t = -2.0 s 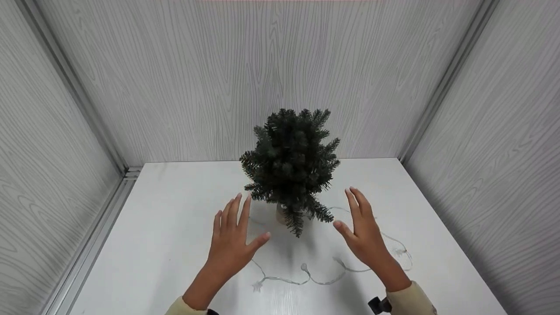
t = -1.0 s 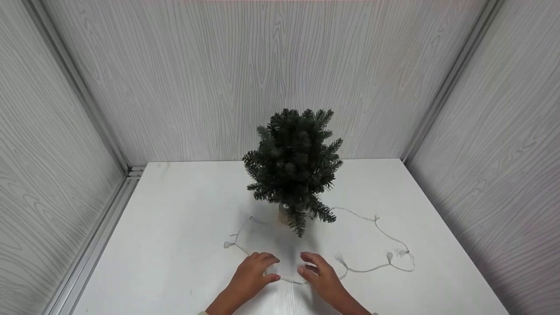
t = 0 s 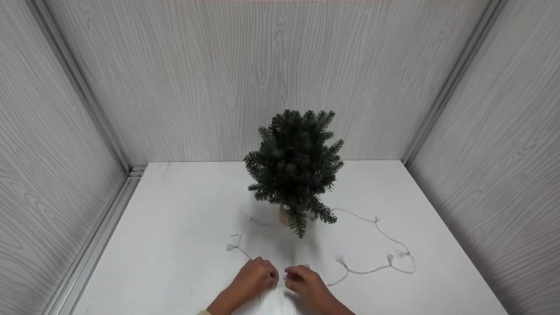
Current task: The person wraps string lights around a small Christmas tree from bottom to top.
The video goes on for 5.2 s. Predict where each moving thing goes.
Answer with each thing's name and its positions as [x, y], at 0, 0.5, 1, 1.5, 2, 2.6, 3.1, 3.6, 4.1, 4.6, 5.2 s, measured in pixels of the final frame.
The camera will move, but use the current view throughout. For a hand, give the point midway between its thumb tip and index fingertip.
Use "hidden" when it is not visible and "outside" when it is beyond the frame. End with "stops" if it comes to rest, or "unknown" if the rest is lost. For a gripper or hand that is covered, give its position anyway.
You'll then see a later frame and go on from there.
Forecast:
white string lights: [347, 270] [347, 272] [358, 275] [342, 260] [354, 236] [367, 207] [384, 202] [391, 190] [391, 181] [379, 174] [366, 187]
left hand: [273, 276] [280, 271] [272, 261] [266, 252] [260, 237] [263, 221] [277, 214] [287, 212] [290, 209] [296, 212] [322, 208]
right hand: [282, 272] [287, 269] [305, 251] [325, 231] [343, 215] [369, 202] [393, 191] [402, 178] [401, 169] [389, 160] [370, 177]

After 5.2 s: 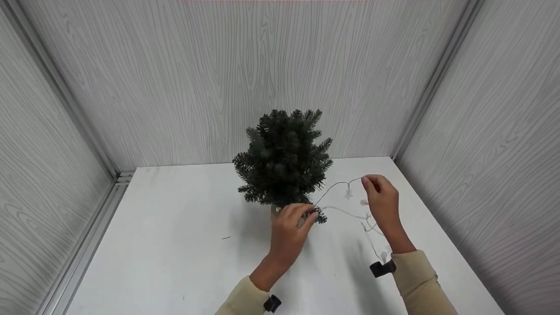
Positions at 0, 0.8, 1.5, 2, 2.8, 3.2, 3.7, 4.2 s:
white string lights: [352, 184] [358, 214] [368, 210] [372, 209] [383, 197] [382, 193] [375, 188] [362, 179]
left hand: [312, 207] [351, 189] [352, 179] [351, 168] [363, 168] [380, 165] [376, 161] [362, 140]
right hand: [359, 175] [356, 190] [372, 206] [384, 221] [398, 172] [386, 170] [376, 166] [368, 172]

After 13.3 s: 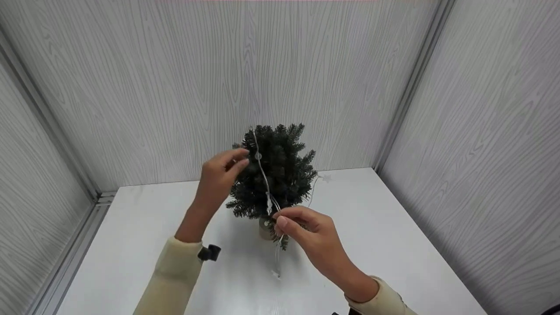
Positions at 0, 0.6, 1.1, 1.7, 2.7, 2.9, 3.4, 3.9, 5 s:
white string lights: hidden [268, 191] [263, 187] [261, 174] [240, 174] [237, 177] [236, 190] [241, 202] [280, 209]

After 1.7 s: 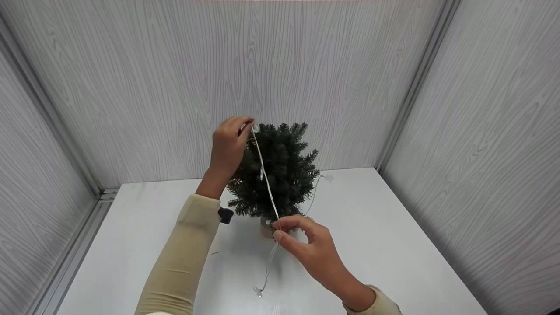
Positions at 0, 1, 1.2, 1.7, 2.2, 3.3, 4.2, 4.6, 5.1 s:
white string lights: [263, 173] [243, 172] [239, 176] [238, 188] [243, 201] [282, 208] [286, 205] [291, 197] [290, 192]
left hand: [250, 119] [215, 128] [212, 136] [210, 160] [210, 176] [237, 193] [263, 196] [267, 191] [266, 189]
right hand: [270, 227] [280, 234] [282, 236] [295, 238] [313, 236] [367, 215] [368, 198] [368, 178] [356, 169]

